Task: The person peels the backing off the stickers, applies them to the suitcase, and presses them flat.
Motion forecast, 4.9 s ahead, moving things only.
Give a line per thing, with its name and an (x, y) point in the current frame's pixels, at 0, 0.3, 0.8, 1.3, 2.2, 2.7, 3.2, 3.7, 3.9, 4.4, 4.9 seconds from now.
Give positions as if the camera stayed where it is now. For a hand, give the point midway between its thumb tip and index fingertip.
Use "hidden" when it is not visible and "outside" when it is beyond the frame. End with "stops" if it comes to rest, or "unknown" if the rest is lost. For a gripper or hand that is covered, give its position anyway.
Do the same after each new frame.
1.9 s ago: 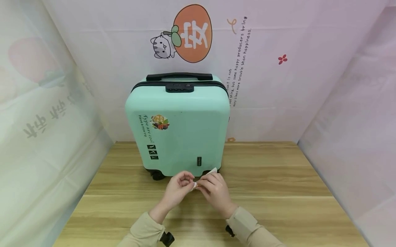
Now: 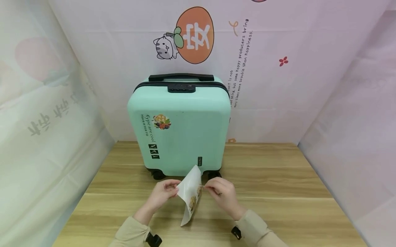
white sticker backing sheet: (190, 193) (192, 188) (192, 183) (183, 194) (181, 203) stops
floral sticker: (200, 189) (207, 177) (215, 171) (213, 171) (204, 174) (198, 178) (193, 180) (191, 179) (191, 173) (192, 161) (192, 140)
floral sticker: hidden hidden (200, 178) (186, 185) (182, 193) stops
left hand: (184, 186) (191, 185) (180, 186) (163, 200) (156, 202) (183, 179) (192, 179) (190, 177) (188, 171) (191, 160) (192, 140)
right hand: (208, 186) (216, 178) (224, 173) (222, 172) (213, 173) (208, 176) (201, 179) (208, 165) (206, 164) (198, 157) (199, 139)

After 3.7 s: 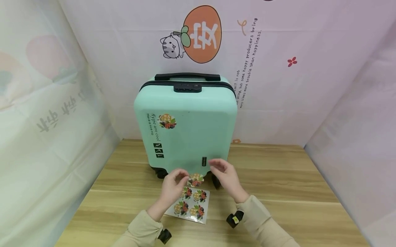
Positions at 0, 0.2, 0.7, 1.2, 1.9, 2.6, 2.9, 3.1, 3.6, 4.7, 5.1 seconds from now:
floral sticker: (196, 180) (195, 173) (196, 162) (197, 140) (200, 127) (201, 125) (201, 125) (201, 125) (203, 125) (205, 128) (205, 128)
left hand: (194, 177) (192, 171) (195, 160) (198, 140) (202, 126) (202, 125) (202, 125) (202, 124) (202, 124) (184, 112) (177, 104)
right hand: (212, 165) (211, 164) (203, 158) (205, 139) (209, 125) (209, 124) (210, 123) (210, 123) (212, 119) (212, 113) (200, 136)

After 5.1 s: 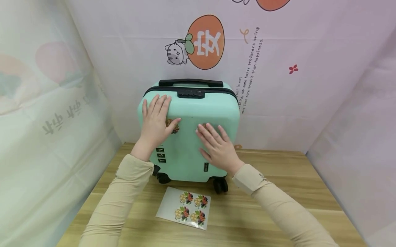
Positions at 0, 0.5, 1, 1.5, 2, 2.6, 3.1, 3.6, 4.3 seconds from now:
left hand: (179, 108) (180, 110) (180, 111) (180, 111) (180, 111) (180, 110) (180, 111) (181, 110) (176, 123)

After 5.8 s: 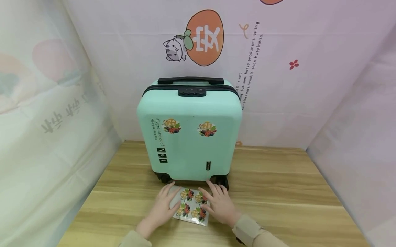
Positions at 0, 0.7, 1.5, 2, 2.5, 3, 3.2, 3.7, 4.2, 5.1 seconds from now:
white sticker backing sheet: (186, 204) (185, 205) (189, 205) (190, 204) (194, 202) (195, 208) (195, 206) (191, 196) (193, 202) (195, 204)
floral sticker: (187, 195) (187, 195) (185, 196) (189, 191) (198, 190) (199, 196) (198, 197) (196, 195) (195, 193) (198, 191)
left hand: (184, 195) (187, 205) (180, 199) (183, 195) (191, 195) (193, 197) (191, 195) (194, 192) (194, 190) (194, 184)
right hand: (203, 197) (200, 206) (199, 209) (200, 200) (200, 187) (201, 191) (201, 192) (200, 192) (199, 188) (198, 186)

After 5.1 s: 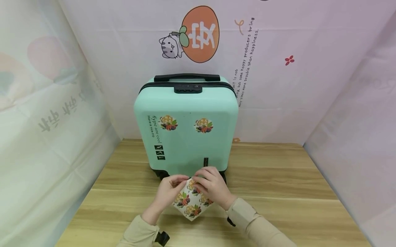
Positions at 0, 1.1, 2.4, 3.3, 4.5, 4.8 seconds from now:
white sticker backing sheet: (192, 199) (188, 197) (186, 193) (187, 206) (183, 203) (183, 203)
floral sticker: (195, 187) (194, 189) (192, 190) (195, 179) (192, 175) (188, 179)
left hand: (192, 180) (194, 182) (189, 179) (182, 191) (180, 172) (187, 174)
right hand: (195, 183) (196, 185) (195, 187) (203, 178) (200, 170) (195, 173)

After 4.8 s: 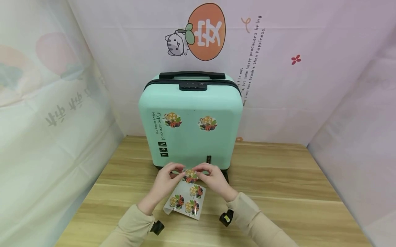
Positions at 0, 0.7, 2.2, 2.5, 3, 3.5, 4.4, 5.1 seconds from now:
floral sticker: (191, 176) (184, 172) (173, 141) stops
left hand: (190, 171) (183, 170) (175, 139) (175, 139) (174, 138) (173, 137) (170, 135) (154, 129)
right hand: (197, 171) (196, 160) (180, 141) (180, 140) (181, 139) (181, 139) (181, 139) (185, 142)

